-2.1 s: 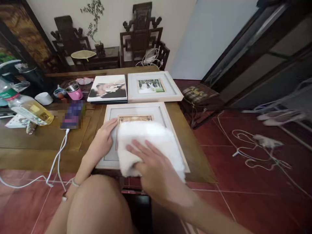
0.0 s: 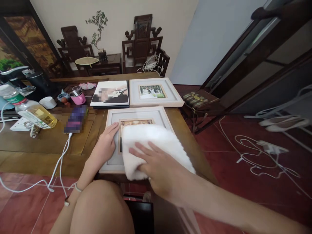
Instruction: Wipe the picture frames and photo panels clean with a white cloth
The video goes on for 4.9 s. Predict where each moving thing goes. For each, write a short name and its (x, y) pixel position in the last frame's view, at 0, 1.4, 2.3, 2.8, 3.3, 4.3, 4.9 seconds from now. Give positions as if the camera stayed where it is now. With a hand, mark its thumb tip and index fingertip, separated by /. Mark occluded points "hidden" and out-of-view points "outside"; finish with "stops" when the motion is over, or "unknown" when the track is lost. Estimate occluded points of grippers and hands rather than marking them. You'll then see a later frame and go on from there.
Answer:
white cloth: (154, 150) (125, 112) (169, 134) (172, 150) (154, 109) (145, 122) (143, 119)
left hand: (111, 137)/(123, 125) (111, 138)/(125, 128) (110, 139)/(121, 128) (110, 138)/(121, 124) (110, 139)/(121, 125) (111, 139)/(122, 125) (118, 134)/(119, 120)
right hand: (151, 175)/(136, 173) (127, 123)/(118, 124) (172, 156)/(152, 147) (167, 177)/(151, 168) (150, 128)/(138, 120) (143, 143)/(130, 141) (137, 138)/(126, 130)

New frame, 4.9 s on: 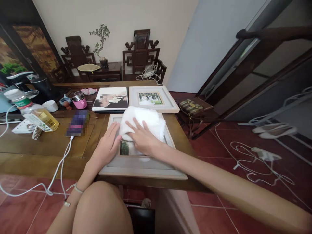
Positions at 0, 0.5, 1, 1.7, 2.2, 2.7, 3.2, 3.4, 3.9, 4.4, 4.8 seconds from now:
white cloth: (142, 124) (139, 148) (167, 131) (159, 123) (160, 144) (153, 117) (130, 137) (155, 149) (147, 116) (159, 118) (167, 152)
left hand: (119, 137)/(120, 124) (119, 136)/(117, 124) (118, 139)/(121, 129) (118, 138)/(121, 129) (111, 140)/(120, 129) (111, 141)/(121, 130) (112, 135)/(112, 120) (117, 138)/(118, 126) (110, 142)/(121, 133) (110, 141)/(121, 131) (110, 140)/(119, 129)
right hand: (136, 141)/(126, 134) (138, 174)/(126, 172) (174, 151)/(158, 148) (185, 144)/(164, 143) (169, 172)/(151, 164) (153, 133)/(141, 125) (125, 161)/(117, 159) (160, 178)/(143, 175) (148, 131)/(135, 125) (165, 133)/(151, 132) (189, 186)/(164, 182)

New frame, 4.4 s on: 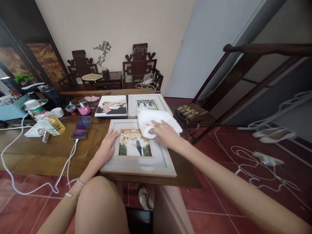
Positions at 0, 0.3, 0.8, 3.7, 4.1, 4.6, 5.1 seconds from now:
white cloth: (157, 123) (167, 156) (166, 155) (172, 156) stops
picture frame with golden-toned wedding photo: (135, 143) (135, 143) (133, 143) hidden (164, 105) (151, 105) (146, 104)
picture frame with green garden wedding photo: (147, 105) (147, 105) (147, 105) hidden hidden hidden (126, 143)
left hand: (111, 143)/(121, 134) (111, 142)/(119, 133) (112, 142)/(114, 144) unknown
right hand: (159, 136)/(148, 135) (178, 181)/(158, 178) (175, 179)/(166, 181) unknown

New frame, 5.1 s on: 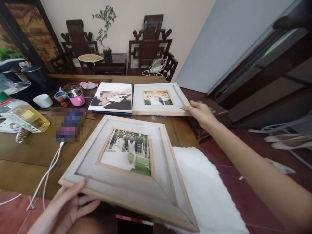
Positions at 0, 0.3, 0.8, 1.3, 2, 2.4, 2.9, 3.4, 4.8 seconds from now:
white cloth: (202, 189) (202, 189) (212, 185) (185, 157) (230, 100) (174, 126) (183, 193) (172, 120) (175, 204)
picture frame with green garden wedding photo: (127, 151) (119, 153) (116, 156) (144, 164) (145, 156) stops
left hand: (83, 182)/(84, 170) (69, 183)/(78, 174) (65, 182)/(64, 182) (103, 209)/(106, 188) (114, 146)/(116, 131) (111, 151)/(125, 137) (111, 151)/(123, 136) stops
right hand: (184, 107)/(187, 103) (202, 213)/(186, 186) outside/(260, 207) (217, 185)/(203, 179) (232, 134)/(207, 129) (173, 141)/(157, 132) (189, 232)/(164, 225) (176, 136)/(160, 127) outside

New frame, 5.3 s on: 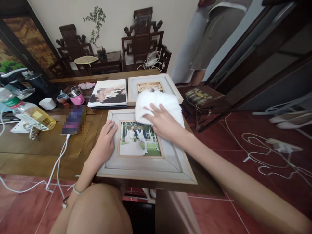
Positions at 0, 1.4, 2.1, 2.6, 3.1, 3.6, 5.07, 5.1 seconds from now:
white cloth: (158, 109) (156, 152) (168, 165) (158, 109) (166, 171) (154, 109) (164, 135) (164, 130)
right hand: (157, 123)/(142, 116) (157, 173)/(136, 168) (158, 195)/(143, 186) (157, 125)/(142, 118) (159, 198)/(141, 192) (154, 123)/(137, 118) (172, 157)/(149, 151) (170, 151)/(149, 144)

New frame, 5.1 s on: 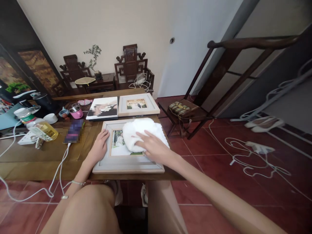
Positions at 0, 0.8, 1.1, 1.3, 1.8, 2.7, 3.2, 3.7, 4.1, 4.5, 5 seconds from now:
white cloth: (144, 135) (144, 131) (141, 139) (139, 152) (138, 130) (128, 149) (131, 126) (137, 143) (137, 129) (137, 138) (131, 129)
left hand: (105, 143)/(111, 133) (105, 142)/(111, 133) (104, 142)/(111, 133) (104, 142)/(110, 133) (104, 142)/(109, 134) (107, 141)/(111, 135) (105, 143)/(112, 135) (105, 143)/(112, 135) (106, 143)/(112, 134) (105, 138)/(111, 134) (105, 134)/(111, 128)
right hand: (149, 150)/(134, 146) (149, 144)/(135, 140) (143, 154)/(130, 153) (147, 170)/(130, 167) (141, 145)/(129, 142) (133, 168)/(120, 166) (135, 141)/(122, 138) (146, 157)/(129, 157) (145, 141)/(130, 143) (148, 151)/(131, 151) (136, 140)/(121, 139)

